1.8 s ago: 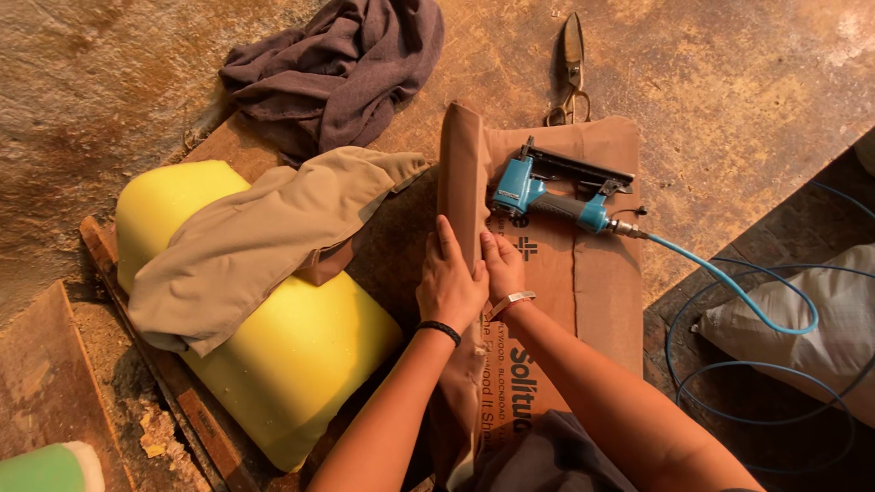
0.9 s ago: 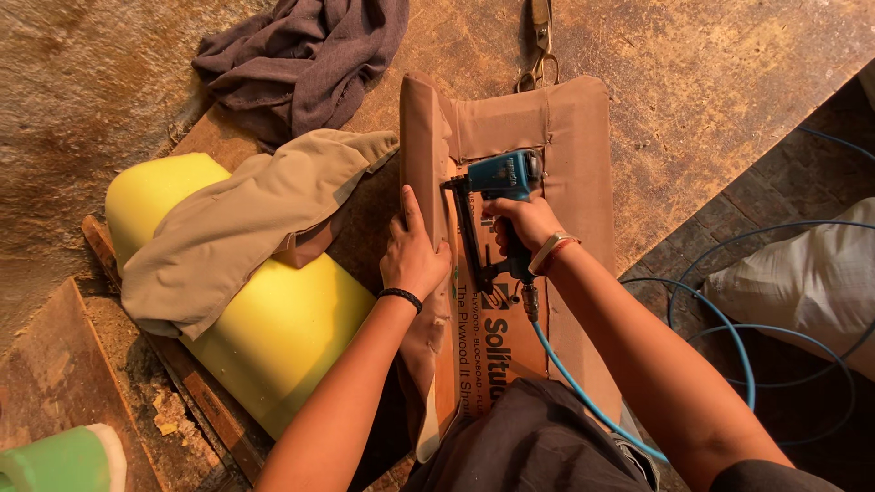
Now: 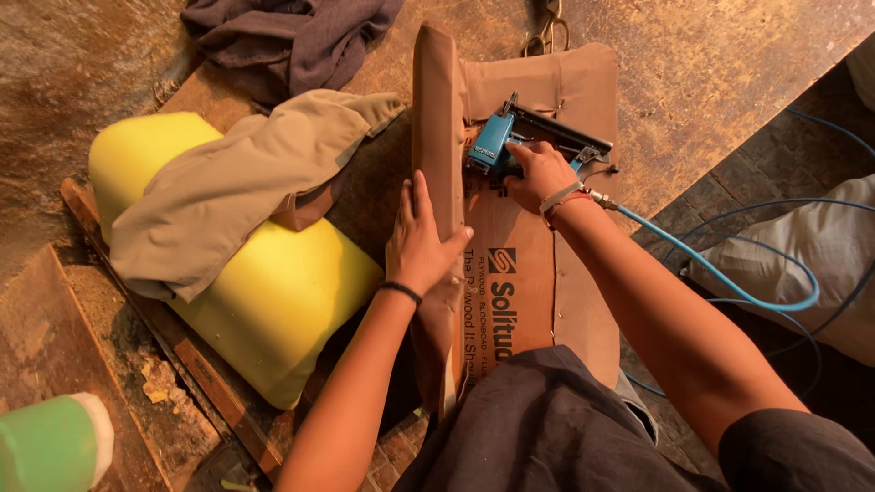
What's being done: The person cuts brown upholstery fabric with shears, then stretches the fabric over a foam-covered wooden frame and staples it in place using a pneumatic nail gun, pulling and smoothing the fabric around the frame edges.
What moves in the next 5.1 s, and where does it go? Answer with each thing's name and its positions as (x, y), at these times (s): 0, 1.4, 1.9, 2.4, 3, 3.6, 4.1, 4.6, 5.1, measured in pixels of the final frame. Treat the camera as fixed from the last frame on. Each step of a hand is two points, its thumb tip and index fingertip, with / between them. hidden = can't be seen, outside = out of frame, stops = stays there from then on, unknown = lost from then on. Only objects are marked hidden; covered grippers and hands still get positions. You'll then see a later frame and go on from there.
wooden frame covered in brown fabric: (509, 225) (521, 218) (518, 214) (520, 218) (513, 214) (511, 215) (509, 216) (511, 213) (519, 162)
blue pneumatic nail gun: (530, 156) (536, 158) (536, 158) (536, 158) (536, 158) (512, 226) (519, 254) (521, 195) (521, 156)
left hand: (469, 231)/(411, 167) (421, 221)/(429, 188) (441, 149)/(423, 112) (447, 182)/(426, 144) (461, 255)/(415, 192) (453, 255)/(410, 193) (450, 263)/(408, 195) (457, 260)/(414, 187) (442, 316)/(389, 264)
right hand: (506, 179)/(511, 142) (497, 196)/(482, 202) (494, 217)/(478, 227) (490, 220)/(475, 231) (492, 215)/(497, 202) (498, 220)/(505, 233) (504, 248)/(504, 260) (514, 215)/(528, 192) (476, 319)/(469, 253)

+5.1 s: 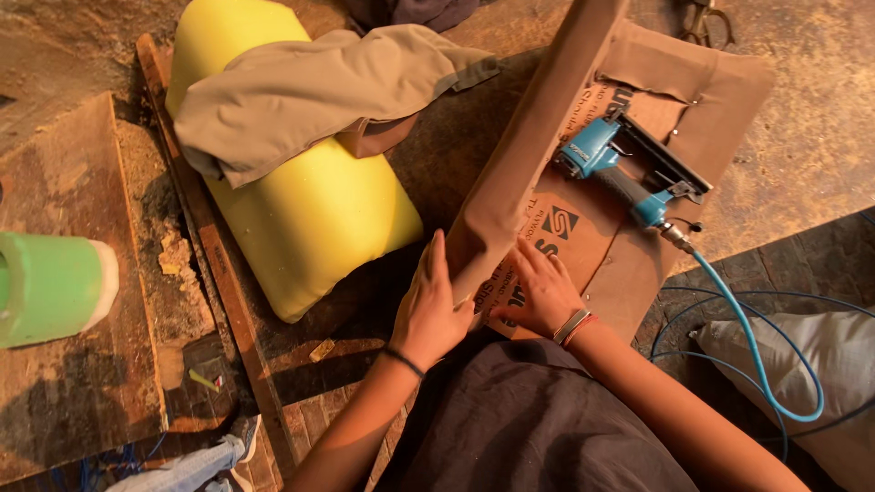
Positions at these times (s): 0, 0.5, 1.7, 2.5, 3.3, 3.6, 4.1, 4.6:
wooden frame covered in brown fabric: (602, 178) (580, 160) (575, 154) (588, 160) (606, 175) (601, 170) (601, 190) (602, 213)
left hand: (470, 300)/(440, 232) (398, 280)/(401, 274) (506, 301)/(509, 299) (508, 311)/(514, 296) (515, 332)/(521, 329) (511, 318)/(512, 309) (466, 246)/(450, 208) (504, 272)/(474, 221)
right hand: (497, 313)/(512, 248) (475, 308)/(498, 234) (503, 264)/(506, 251) (502, 168)/(485, 177) (553, 203)/(539, 202) (529, 196)/(517, 201) (529, 207)/(513, 216) (518, 271)/(500, 263)

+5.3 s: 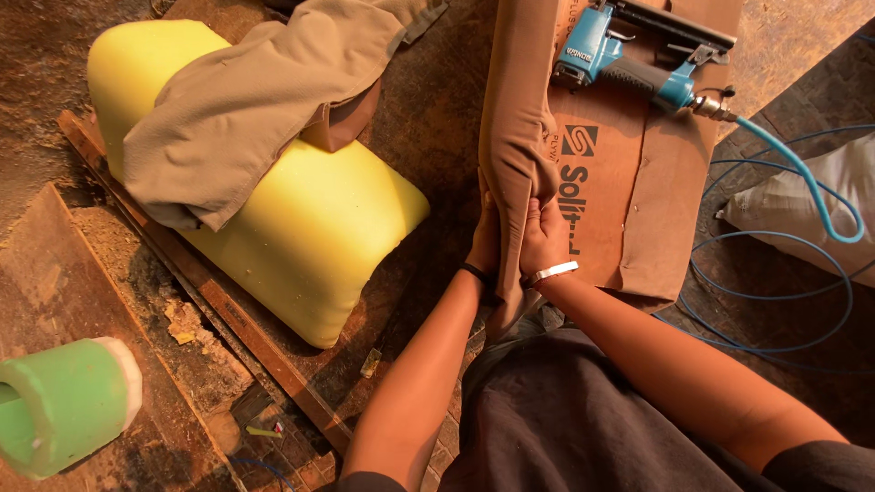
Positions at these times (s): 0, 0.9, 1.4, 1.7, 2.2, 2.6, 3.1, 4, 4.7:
wooden frame covered in brown fabric: (599, 116) (584, 77) (581, 87) (582, 79) (581, 89) (580, 85) (602, 96) (609, 101) (612, 100)
blue pneumatic nail gun: (640, 60) (640, 60) (644, 37) (622, 251) (615, 262) (617, 226) (658, 70) stops
left hand: (486, 188)/(487, 163) (488, 225)/(466, 217) (487, 228)/(465, 220) (493, 231)/(466, 217) (490, 241)/(467, 214) (490, 244)/(465, 215) (518, 249)/(480, 195) (511, 134)/(494, 95) (559, 97)/(548, 27)
right hand: (532, 197)/(530, 185) (506, 180)/(516, 175) (575, 80)/(598, 21) (564, 251)/(564, 243) (561, 263)/(551, 249) (572, 235)/(573, 220) (571, 113)/(577, 102) (563, 128)/(543, 134) (554, 129)/(535, 134)

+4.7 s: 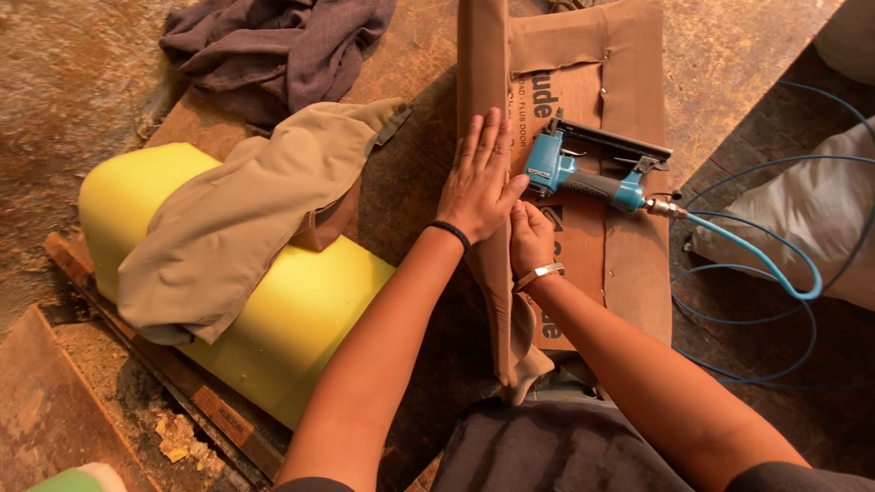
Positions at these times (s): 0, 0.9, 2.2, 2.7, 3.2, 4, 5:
wooden frame covered in brown fabric: (563, 178) (539, 152) (527, 131) (525, 128) (530, 128) (535, 140) (533, 138)
blue pneumatic nail gun: (593, 168) (565, 135) (480, 165) (471, 168) (472, 168) (486, 207) (498, 217)
left hand: (517, 181)/(498, 126) (461, 222)/(411, 171) (460, 195)/(409, 146) (459, 190)/(407, 143) (460, 191)/(410, 144) (459, 196)/(408, 150) (463, 248)/(404, 212)
right hand: (518, 204)/(502, 209) (518, 196)/(526, 182) (514, 170)/(515, 146) (513, 166)/(515, 142) (514, 164)/(523, 142) (509, 186)/(514, 195) (505, 204)/(520, 201)

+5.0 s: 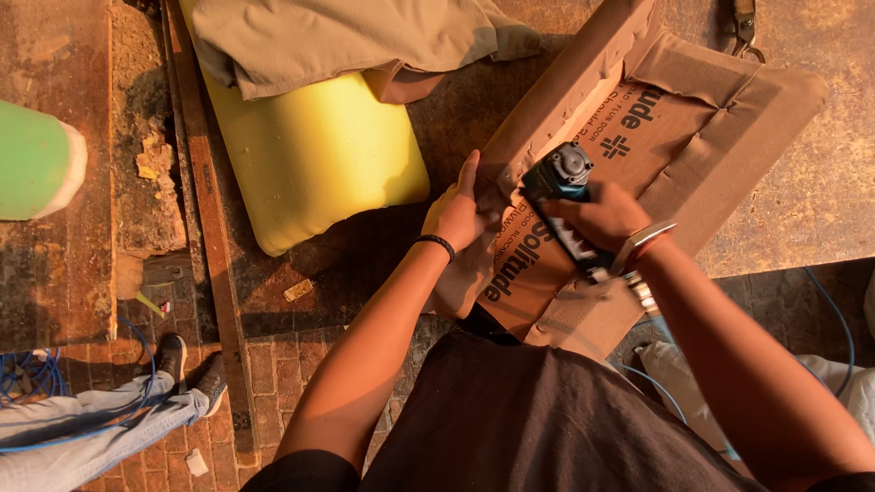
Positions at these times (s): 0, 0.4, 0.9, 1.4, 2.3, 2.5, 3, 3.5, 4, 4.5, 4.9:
wooden frame covered in brown fabric: (615, 178) (610, 188) (619, 219) (596, 235) (607, 202) (597, 178) (604, 183) (598, 177) (599, 172) stops
blue pneumatic nail gun: (567, 202) (649, 169) (671, 205) (671, 205) (671, 205) (673, 170) (600, 239) (564, 236) (560, 244) (542, 252) (538, 262)
left hand: (489, 218)/(467, 153) (511, 231)/(490, 161) (513, 239)/(498, 191) (541, 240)/(559, 202) (493, 246)/(504, 206) (508, 252)/(509, 205) (520, 253)/(512, 201) (520, 252)/(504, 213) (520, 248)/(508, 213) (527, 249)/(526, 215) (517, 247)/(516, 206)
right hand: (553, 209)/(565, 217) (603, 184)/(612, 146) (559, 205)/(535, 208) (553, 215)/(524, 224) (526, 175)/(522, 190) (581, 196)/(598, 173) (593, 240)/(575, 200) (573, 247)/(556, 202) (569, 250)/(551, 209) (555, 257)/(539, 221) (544, 267)/(526, 232)

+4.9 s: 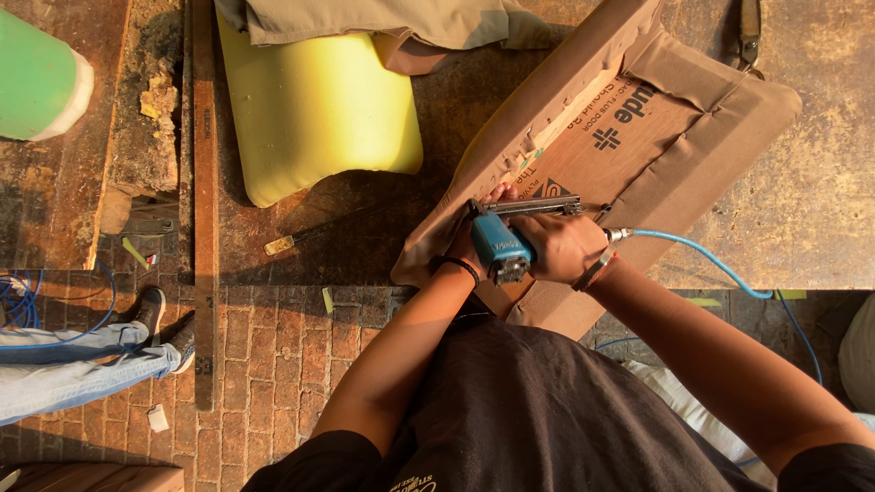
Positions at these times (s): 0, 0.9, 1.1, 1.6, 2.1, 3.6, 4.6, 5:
wooden frame covered in brown fabric: (595, 171) (598, 171) (600, 174) (594, 207) (589, 200) (594, 174) (579, 177) (562, 169)
blue pneumatic nail gun: (517, 236) (622, 192) (619, 190) (627, 218) (772, 200) (797, 179) stops
metal shears: (749, 41) (749, 41) (749, 41) (749, 41) (749, 41) (749, 41) (743, 27) (722, 22)
left hand: (506, 239)/(510, 198) (502, 233)/(519, 203) (488, 220)/(461, 167) (553, 168)/(563, 88) (548, 149)/(550, 74) (474, 218)/(445, 190) (462, 225)/(430, 198) (422, 267)/(404, 257)
right hand: (528, 257)/(514, 220) (585, 217)/(600, 167) (577, 226)/(585, 181) (580, 249)/(588, 203) (708, 221)/(741, 180) unknown

